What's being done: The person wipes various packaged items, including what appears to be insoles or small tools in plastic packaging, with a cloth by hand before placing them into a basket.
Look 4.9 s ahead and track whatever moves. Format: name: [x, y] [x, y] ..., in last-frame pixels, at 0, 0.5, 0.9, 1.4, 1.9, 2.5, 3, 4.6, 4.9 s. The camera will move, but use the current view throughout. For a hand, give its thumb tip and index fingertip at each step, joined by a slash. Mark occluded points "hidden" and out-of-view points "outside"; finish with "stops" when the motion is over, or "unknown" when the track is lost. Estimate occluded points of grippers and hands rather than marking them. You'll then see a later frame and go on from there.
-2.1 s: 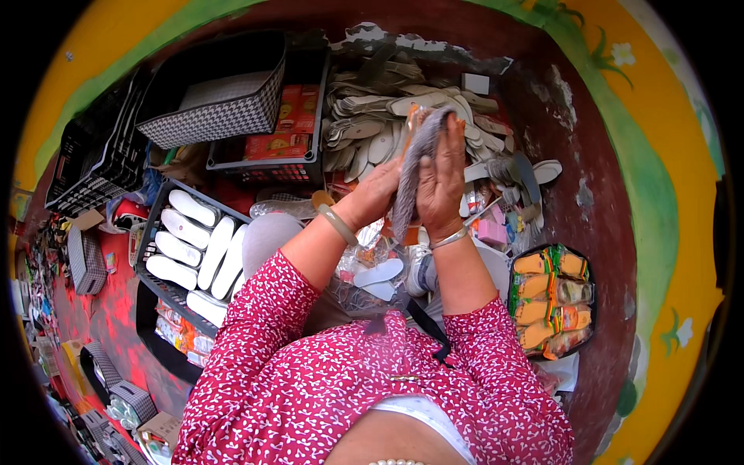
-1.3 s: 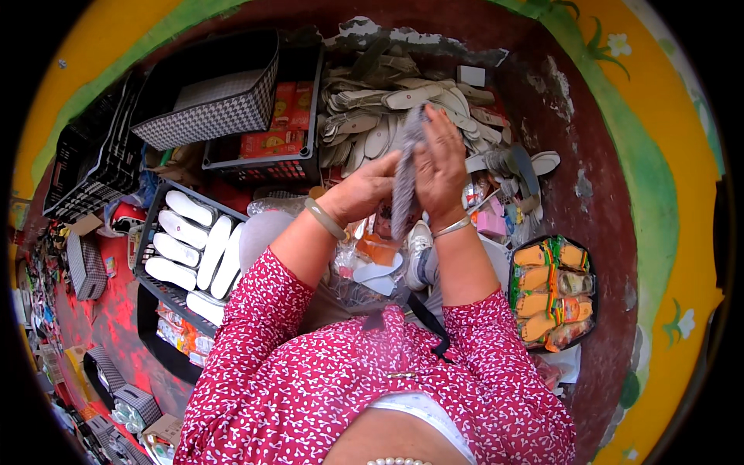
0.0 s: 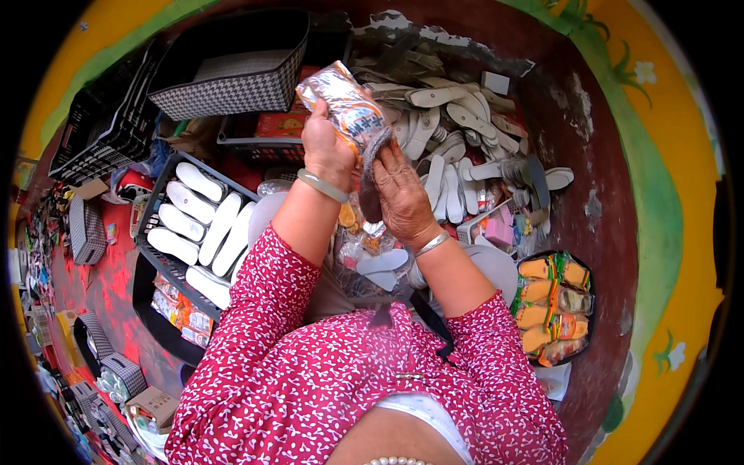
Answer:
brown insoles in clear and orange plastic package: [346, 110] [338, 98] [360, 98] [360, 105] [381, 111] [362, 113] [421, 194] [396, 127] [409, 153]
gray cloth: [371, 174] [455, 158] [398, 176] [391, 190] [433, 158] [427, 187] [444, 127] [397, 157] [490, 145]
left hand: [321, 98]/[354, 86] [293, 88]/[322, 62] [325, 83]/[353, 62] [326, 91]/[343, 76] [347, 91]/[366, 84] [359, 98]/[350, 71] [438, 180]/[448, 144] [364, 97]/[405, 98] [400, 113]/[418, 114]
right hand: [381, 182]/[372, 158] [492, 143]/[463, 121] [407, 169]/[407, 127] [392, 177]/[381, 162] [423, 172]/[436, 163] [425, 193]/[424, 169] [435, 150]/[449, 117] [391, 186]/[379, 158] [530, 143]/[502, 122]

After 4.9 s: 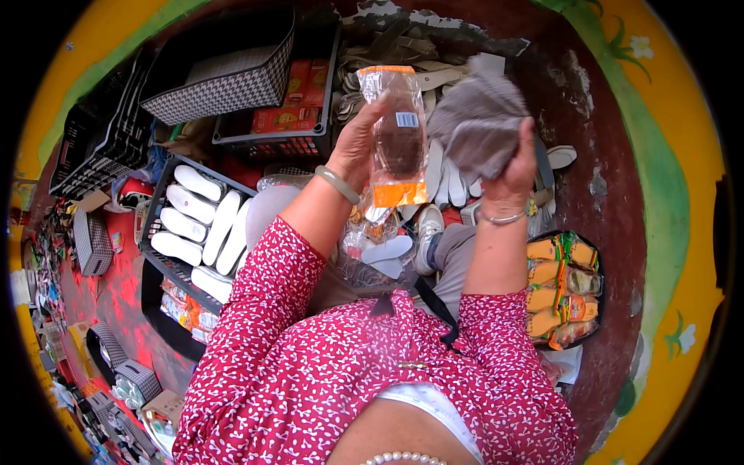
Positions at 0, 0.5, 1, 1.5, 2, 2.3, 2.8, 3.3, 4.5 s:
brown insoles in clear and orange plastic package: [396, 136] [347, 101] [363, 94] [306, 88] [385, 116] [414, 175] [411, 185] [420, 166] [394, 132]
gray cloth: [479, 122] [373, 120] [399, 172] [384, 201] [500, 117] [437, 114] [450, 144] [495, 145] [465, 154]
left hand: [384, 97]/[404, 96] [344, 97]/[357, 86] [345, 85]/[352, 66] [278, 77]/[298, 55] [381, 99]/[383, 70] [432, 155]/[443, 126] [429, 177]/[451, 149] [425, 162]/[442, 129] [388, 99]/[398, 91]
right hand: [521, 117]/[490, 98] [372, 155]/[385, 120] [390, 154]/[385, 140] [377, 197]/[372, 183] [528, 136]/[516, 108] [430, 130]/[457, 89] [447, 125]/[457, 124] [532, 116]/[505, 110] [499, 127]/[458, 109]

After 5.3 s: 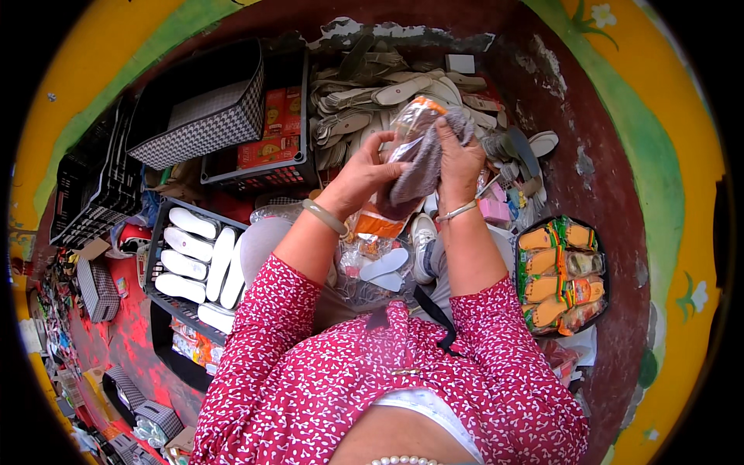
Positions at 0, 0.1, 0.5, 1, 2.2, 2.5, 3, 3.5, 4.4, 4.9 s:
brown insoles in clear and orange plastic package: [401, 165] [416, 160] [449, 136] [363, 118] [372, 143] [373, 143] [356, 136] [390, 162] [391, 191] [393, 195]
gray cloth: [428, 160] [444, 151] [474, 143] [407, 161] [404, 166] [409, 162] [445, 145] [425, 164] [445, 171] [441, 179]
left hand: [408, 163]/[404, 137] [409, 176]/[407, 145] [428, 193]/[432, 158] [351, 124]/[368, 112] [366, 125]/[374, 111] [364, 122]/[372, 106] [348, 115]/[354, 97] [396, 149]/[402, 137] [399, 182]/[413, 145] [402, 187]/[418, 145]
right hand: [443, 120]/[444, 116] [466, 115]/[463, 112] [499, 132]/[486, 124] [443, 135]/[431, 134] [388, 157]/[389, 150] [394, 150]/[394, 146] [468, 116]/[448, 113] [421, 138]/[422, 130] [433, 170]/[427, 144] [423, 168]/[418, 152]

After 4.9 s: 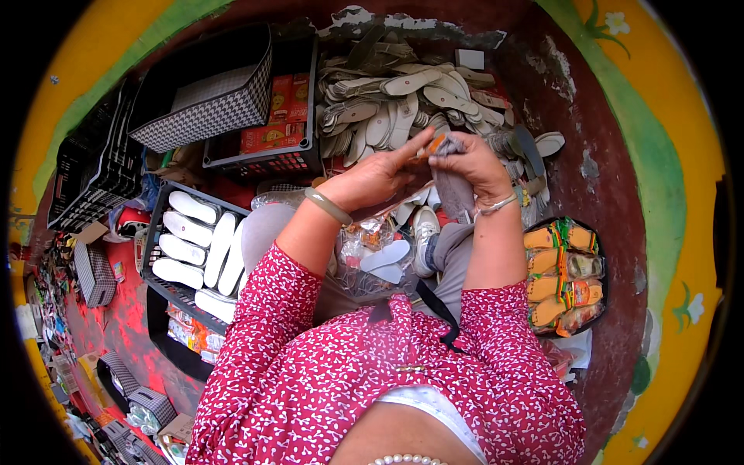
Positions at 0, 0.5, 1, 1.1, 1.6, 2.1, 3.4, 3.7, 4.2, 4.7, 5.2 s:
brown insoles in clear and orange plastic package: [401, 186] [392, 187] [401, 179] [400, 185] [380, 200] [392, 194] [352, 122] [334, 113] [376, 133] [398, 161] [396, 158]
gray cloth: [451, 172] [441, 173] [477, 135] [447, 148] [400, 162] [429, 169] [362, 152] [376, 189] [470, 126] [452, 125] [446, 135]
left hand: [411, 178]/[429, 136] [413, 175]/[425, 149] [407, 179]/[416, 161] [408, 184]/[410, 172] [403, 186]/[398, 173] [400, 183]/[397, 175] [327, 105]/[353, 99] [301, 95]/[319, 81] [374, 118]/[382, 96] [405, 145]/[413, 127] [404, 147]/[412, 124]
right hand: [433, 160]/[429, 144] [439, 135]/[441, 129] [485, 127]/[476, 105] [445, 151]/[442, 116] [415, 176]/[398, 147] [443, 177]/[420, 163] [361, 189]/[348, 145] [386, 187]/[368, 156] [509, 111]/[486, 94] [472, 117]/[464, 103] [459, 118]/[436, 106]

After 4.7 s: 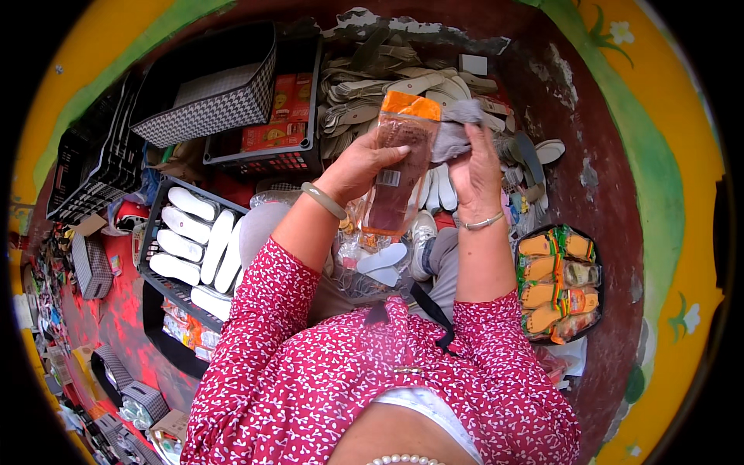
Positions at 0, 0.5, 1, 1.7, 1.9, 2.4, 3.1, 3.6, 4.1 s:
brown insoles in clear and orange plastic package: [399, 164] [397, 161] [396, 157] [396, 186] [391, 189] [405, 190] [400, 150] [371, 121] [377, 96]
gray cloth: [455, 130] [448, 140] [449, 144] [400, 141] [401, 142] [435, 130] [408, 124] [475, 131] [415, 146]
left hand: [406, 148]/[415, 131] [405, 150]/[415, 128] [401, 143]/[409, 126] [417, 150]/[426, 139] [415, 155]/[418, 135] [422, 172]/[429, 157] [398, 137]/[413, 136] [375, 119]/[381, 105] [392, 145]/[392, 104]
right hand: [474, 123]/[466, 109] [461, 123]/[439, 111] [473, 122]/[468, 114] [469, 116]/[474, 103] [422, 136]/[435, 117] [452, 124]/[455, 114] [427, 142]/[422, 114] [498, 120]/[484, 110] [402, 146]/[405, 126]

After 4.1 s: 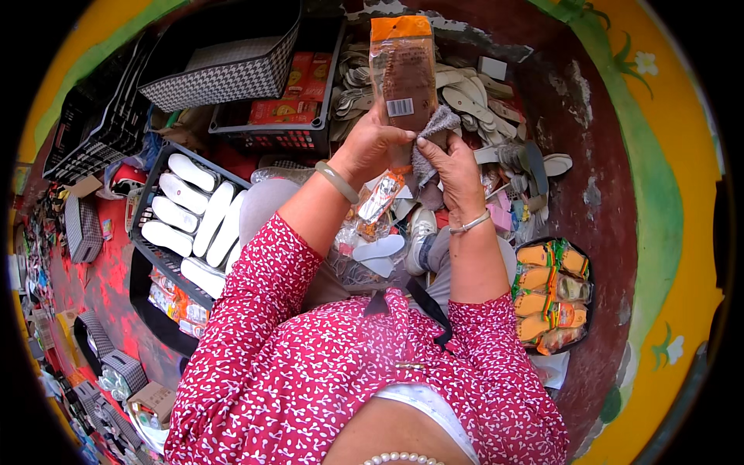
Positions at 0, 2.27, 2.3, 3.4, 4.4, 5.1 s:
brown insoles in clear and orange plastic package: [403, 84] [384, 67] [390, 69] [416, 84] [387, 72] [418, 75]
gray cloth: [434, 139] [439, 148] [434, 148] [450, 169] [470, 163] [434, 145]
left hand: [413, 136]/[418, 94] [405, 108]/[408, 87] [407, 110]/[410, 89] [415, 125]/[419, 107] [399, 106]/[405, 92] [412, 124]/[408, 106]
right hand: [422, 138]/[426, 118] [443, 131]/[439, 118] [441, 131]/[439, 118] [440, 170]/[434, 149] [477, 144]/[471, 133] [474, 121]/[446, 103]

